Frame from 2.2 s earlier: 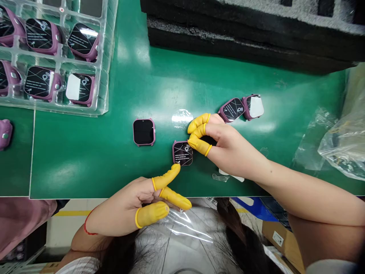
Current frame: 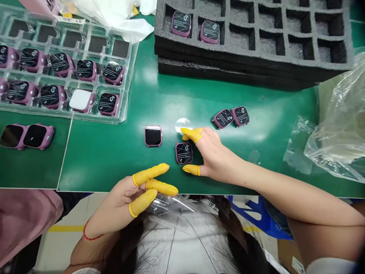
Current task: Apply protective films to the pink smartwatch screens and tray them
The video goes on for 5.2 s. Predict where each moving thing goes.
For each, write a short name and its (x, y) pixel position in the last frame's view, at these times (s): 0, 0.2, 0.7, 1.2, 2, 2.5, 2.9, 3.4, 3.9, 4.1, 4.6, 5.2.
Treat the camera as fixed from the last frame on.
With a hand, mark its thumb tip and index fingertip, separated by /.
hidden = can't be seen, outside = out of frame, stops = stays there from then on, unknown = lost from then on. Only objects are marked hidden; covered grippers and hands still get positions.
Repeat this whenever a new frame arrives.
pink smartwatch: (184, 153) (193, 144) (204, 129) stops
pink smartwatch: (153, 136) (153, 136) (156, 141) (161, 160) stops
clear film backing sheet: (173, 205) (172, 194) (167, 179) (174, 183) (175, 209) (173, 209) (172, 209) (173, 209) (173, 209) (173, 209) (171, 211) (171, 214)
left hand: (162, 187)/(167, 167) (153, 188)/(155, 163) (140, 189)/(113, 148) (154, 191)/(126, 149) (155, 207)/(171, 195) (155, 210)/(169, 174) (156, 209)/(173, 195) (154, 206)/(172, 177) (155, 205)/(172, 180) (155, 206)/(173, 181) (152, 208)/(169, 172) (150, 209)/(170, 176)
right hand: (184, 165)/(178, 135) (194, 150)/(189, 129) (160, 150)/(152, 131) (172, 173)/(171, 178) (168, 147)/(173, 153) (168, 146)/(173, 151) (168, 146)/(173, 151) (168, 146)/(173, 151) (169, 145)/(173, 151) (168, 146)/(173, 151) (171, 144)/(169, 146) (175, 170)/(164, 144)

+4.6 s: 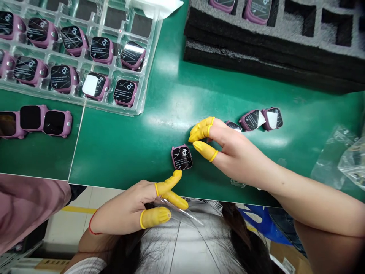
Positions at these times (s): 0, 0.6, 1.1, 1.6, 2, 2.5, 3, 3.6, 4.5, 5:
pink smartwatch: (232, 127) (232, 127) (232, 127) (232, 127) (230, 133) (277, 147) (268, 158) (266, 181) (270, 139) (256, 155)
pink smartwatch: (181, 158) (181, 158) (180, 159) (279, 164) (287, 156) (284, 155) stops
clear film backing sheet: (184, 213) (184, 217) (130, 156) (127, 38) (124, 34) stops
right hand: (194, 145)/(192, 147) (193, 172)/(184, 143) (185, 170)/(182, 151) (274, 174)/(283, 156) (299, 153)/(292, 136) (297, 144)/(280, 140) (294, 139)/(283, 151) (329, 107)/(298, 114) (306, 141)/(264, 129) (280, 157)/(266, 152)

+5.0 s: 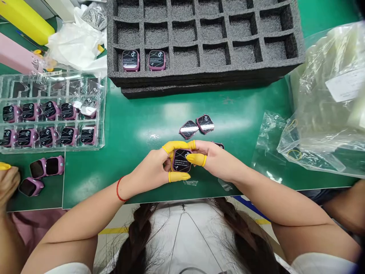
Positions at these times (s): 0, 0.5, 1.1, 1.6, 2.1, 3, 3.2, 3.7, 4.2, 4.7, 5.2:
pink smartwatch: (182, 161) (184, 162) (181, 156) (167, 144) (169, 146) (168, 149) (168, 149) hidden hidden hidden (235, 37)
pink smartwatch: (220, 146) (220, 146) (220, 146) (220, 146) (220, 146) (237, 149) (243, 138) hidden hidden hidden (272, 33)
pink smartwatch: (188, 129) (188, 129) (188, 129) (188, 129) (188, 129) (189, 129) (186, 130) (167, 146) (170, 146) (184, 46) (188, 49)
pink smartwatch: (205, 123) (205, 123) (205, 123) (205, 123) (205, 123) (205, 123) (205, 123) (206, 124) (205, 123) (212, 52) hidden
left hand: (187, 175)/(188, 149) (191, 172)/(184, 150) (188, 166)/(180, 146) (174, 152)/(169, 136) (176, 152)/(185, 133) (183, 136)/(198, 117) (188, 134)/(199, 114) (167, 152)/(175, 130) (165, 148)/(172, 139) (194, 51)/(196, 33) (240, 46)/(245, 22)
right hand: (181, 162)/(181, 158) (183, 155)/(182, 156) (177, 168)/(171, 156) (263, 127)/(257, 112) (219, 163)/(216, 142) (225, 154)/(221, 141) (229, 143)/(226, 130) (213, 131)/(202, 120) (212, 133)/(204, 122) (208, 61)/(211, 45) (257, 56)/(261, 23)

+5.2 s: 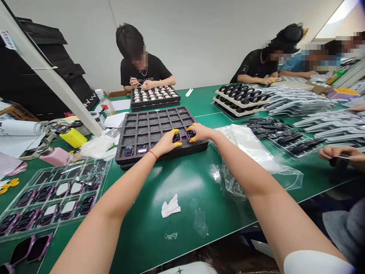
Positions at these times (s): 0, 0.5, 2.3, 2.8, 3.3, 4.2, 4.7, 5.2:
pink smartwatch: (177, 138) (185, 140) stops
pink smartwatch: (191, 135) (203, 136) (198, 137) stops
left hand: (180, 140)/(180, 133) (189, 142)/(189, 136) unknown
right hand: (191, 141)/(188, 131) (200, 138)/(200, 133) (173, 195)/(175, 190) (173, 194)/(176, 188) (174, 191)/(175, 188) (175, 188)/(177, 185) (175, 202)/(173, 196) (170, 214)/(165, 211)

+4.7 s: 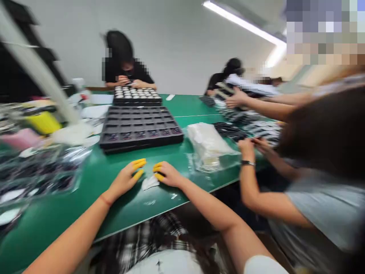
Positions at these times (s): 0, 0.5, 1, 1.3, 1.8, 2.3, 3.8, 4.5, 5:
pink smartwatch: hidden outside outside (114, 203) stops
small white wiping cloth: (151, 182) (150, 185) (147, 186) (148, 184) (130, 198) (124, 207) (125, 217) (132, 213) (127, 201)
left hand: (143, 172)/(148, 166) outside (15, 222)/(20, 198) (116, 212)/(114, 189) (115, 211)/(108, 187) (117, 211)/(107, 187) (116, 211)/(109, 189) stops
right hand: (154, 178)/(152, 174) (148, 188)/(144, 186) (145, 187)/(141, 189) (146, 186)/(141, 186) (126, 193)/(120, 195) (117, 204)/(116, 206) (119, 211)/(114, 212) (127, 207)/(122, 210) (122, 198)/(117, 199)

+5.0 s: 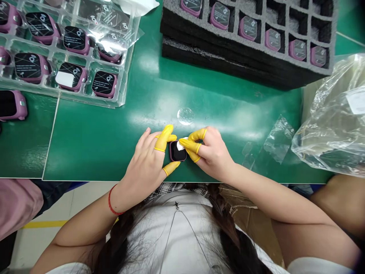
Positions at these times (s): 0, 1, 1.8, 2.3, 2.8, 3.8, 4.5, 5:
pink smartwatch: (177, 151) (194, 127) stops
pink smartwatch: hidden hidden (173, 160) (173, 160) (174, 159) (168, 126) (183, 121) (175, 126)
small white wiping cloth: (181, 144) (223, 153) (198, 164) (175, 169) (180, 170) (221, 159) (243, 147) (244, 153)
left hand: (177, 158)/(177, 130) (80, 113)/(77, 73) (172, 167)/(180, 143) (172, 168)/(174, 137) (173, 168)/(175, 137) (166, 134)/(167, 102) (220, 137)/(240, 115) (172, 133)/(185, 96)
right hand: (187, 147)/(181, 145) (230, 159)/(223, 156) (207, 166)/(198, 163) (181, 169)/(174, 168) (187, 174)/(181, 174) (228, 162)/(222, 159) (247, 151)/(241, 143) (248, 157)/(243, 152)

